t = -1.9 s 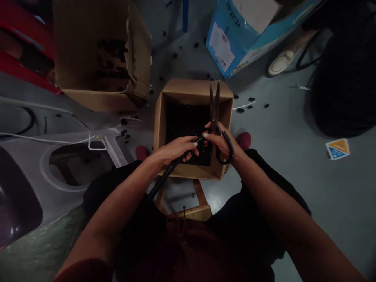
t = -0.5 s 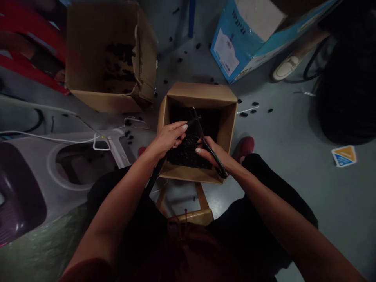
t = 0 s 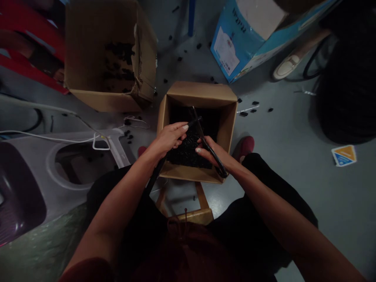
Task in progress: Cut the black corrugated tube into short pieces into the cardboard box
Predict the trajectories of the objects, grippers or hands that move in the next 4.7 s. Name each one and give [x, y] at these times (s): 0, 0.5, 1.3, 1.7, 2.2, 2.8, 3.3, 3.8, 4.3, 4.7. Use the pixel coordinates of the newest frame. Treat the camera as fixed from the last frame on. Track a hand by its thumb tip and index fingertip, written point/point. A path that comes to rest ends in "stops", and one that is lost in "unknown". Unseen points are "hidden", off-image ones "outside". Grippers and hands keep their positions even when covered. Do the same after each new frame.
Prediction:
large black-handled scissors: [203, 136] [202, 137] [202, 141] [202, 142] [203, 142] [217, 132] [224, 128] [221, 129] [207, 137] [204, 138]
black corrugated tube: [160, 164] [159, 166] [160, 171] [160, 171] [160, 171] [173, 172] [173, 171] [162, 164] stops
left hand: [189, 128]/[193, 126] [189, 132]/[194, 133] [190, 134]/[189, 139] [190, 135]/[187, 141] [190, 136]/[188, 142] [199, 151]/[204, 140] [202, 146]/[203, 149] [191, 128]/[195, 128] [189, 124]/[192, 126] [191, 126]/[191, 130]
right hand: [196, 150]/[198, 144] [197, 149]/[199, 145] [200, 149]/[201, 149] [201, 150]/[201, 151] [201, 149]/[203, 150] [205, 138]/[209, 134] [211, 134]/[216, 127] [210, 133]/[213, 131] [198, 148]/[199, 142] [196, 150]/[199, 144]

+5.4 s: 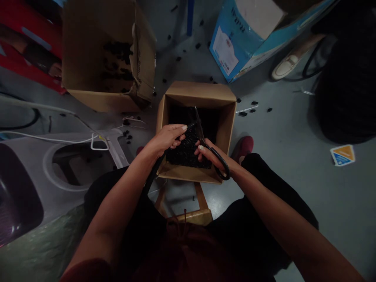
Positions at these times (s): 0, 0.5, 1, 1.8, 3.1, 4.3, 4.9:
large black-handled scissors: [203, 140] [203, 140] [203, 140] [202, 142] [216, 130] [219, 131] [217, 128]
black corrugated tube: [157, 164] [158, 164] [158, 165] [161, 170] [170, 165] [179, 186] [186, 175]
left hand: [190, 128]/[187, 135] [190, 130]/[188, 136] [191, 130]/[189, 136] [189, 135]/[191, 140] [195, 144]/[199, 134] [208, 165]/[208, 163] [219, 149]/[213, 154]
right hand: [198, 147]/[197, 148] [197, 148]/[197, 146] [199, 148]/[197, 146] [200, 151]/[201, 151] [206, 134]/[208, 132] [210, 142]/[211, 133] [212, 139]/[211, 131]

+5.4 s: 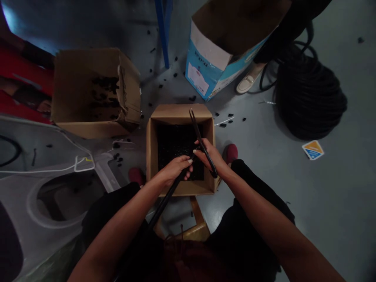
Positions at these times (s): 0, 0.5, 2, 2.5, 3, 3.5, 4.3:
large black-handled scissors: [200, 141] [198, 144] [186, 153] [187, 154] stops
black corrugated tube: [175, 184] [152, 187] stops
left hand: [195, 162]/[192, 164] [172, 143]/[175, 142] [174, 147]/[178, 143] [175, 150]/[179, 146] [174, 150]/[179, 147] [173, 150]/[178, 148] [174, 153]/[179, 151]
right hand: [195, 152]/[195, 145] [191, 150]/[193, 146] [183, 167]/[182, 158] [182, 167]/[183, 156] [186, 163]/[186, 160] [187, 164]/[187, 162] [189, 162]/[189, 163]

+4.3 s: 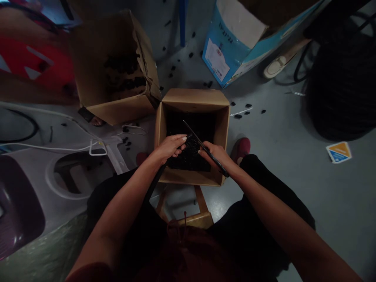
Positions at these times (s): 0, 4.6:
large black-handled scissors: [201, 144] outside
black corrugated tube: [159, 174] outside
left hand: [186, 139]/[190, 138] outside/[110, 266]
right hand: [200, 151]/[201, 152] outside

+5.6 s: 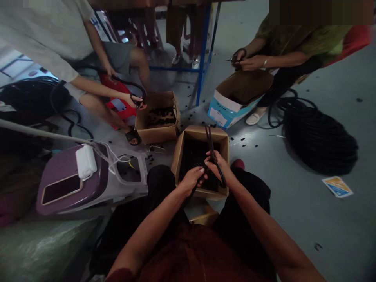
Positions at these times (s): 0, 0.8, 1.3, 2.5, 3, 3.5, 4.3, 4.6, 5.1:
large black-handled scissors: [212, 153] [213, 135] [208, 137] [213, 137] [212, 137] [211, 137] [215, 134] stops
black corrugated tube: [193, 190] [186, 169] [190, 168] [189, 169] [190, 169] [190, 169] [204, 142] stops
left hand: [206, 169]/[208, 172] [204, 142]/[207, 146] [204, 143]/[203, 148] [206, 142]/[207, 147] [206, 142]/[207, 148] [206, 143]/[207, 148] [203, 143]/[203, 146] stops
right hand: [206, 163]/[207, 155] [207, 139]/[209, 136] [203, 143]/[204, 138] [208, 141]/[208, 139] [207, 141]/[207, 139] [207, 142]/[207, 139] [207, 139]/[209, 135] stops

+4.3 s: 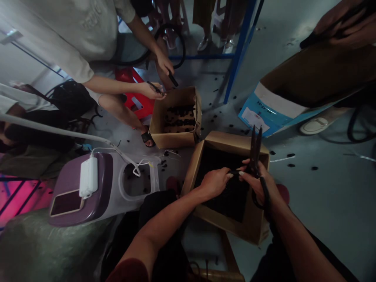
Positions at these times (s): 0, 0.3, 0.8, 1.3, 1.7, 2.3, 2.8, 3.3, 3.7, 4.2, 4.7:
large black-handled scissors: [254, 165] [254, 165] [256, 164] [253, 164] [253, 165] [253, 165] [253, 166] [249, 165] [235, 170] [233, 174] [232, 175]
black corrugated tube: [234, 173] [234, 173] [237, 172] [237, 173] [237, 174] [237, 175] [237, 175] [194, 201] [191, 195] stops
left hand: [231, 176]/[231, 177] [232, 175]/[230, 178] [234, 176]/[231, 183] [234, 177]/[232, 186] [234, 178]/[231, 186] [235, 178]/[230, 186] [234, 178]/[231, 186] [228, 166]/[231, 168] [219, 158]/[222, 159] [221, 162]/[220, 167] [222, 165]/[224, 168]
right hand: [239, 172]/[243, 163] [239, 172]/[242, 163] [241, 169]/[245, 163] [240, 169]/[243, 164] [240, 170]/[243, 164] [240, 171]/[243, 165] [240, 171]/[243, 165] [239, 170]/[240, 166] [229, 181]/[229, 173] [227, 185]/[227, 176] [225, 187]/[226, 174]

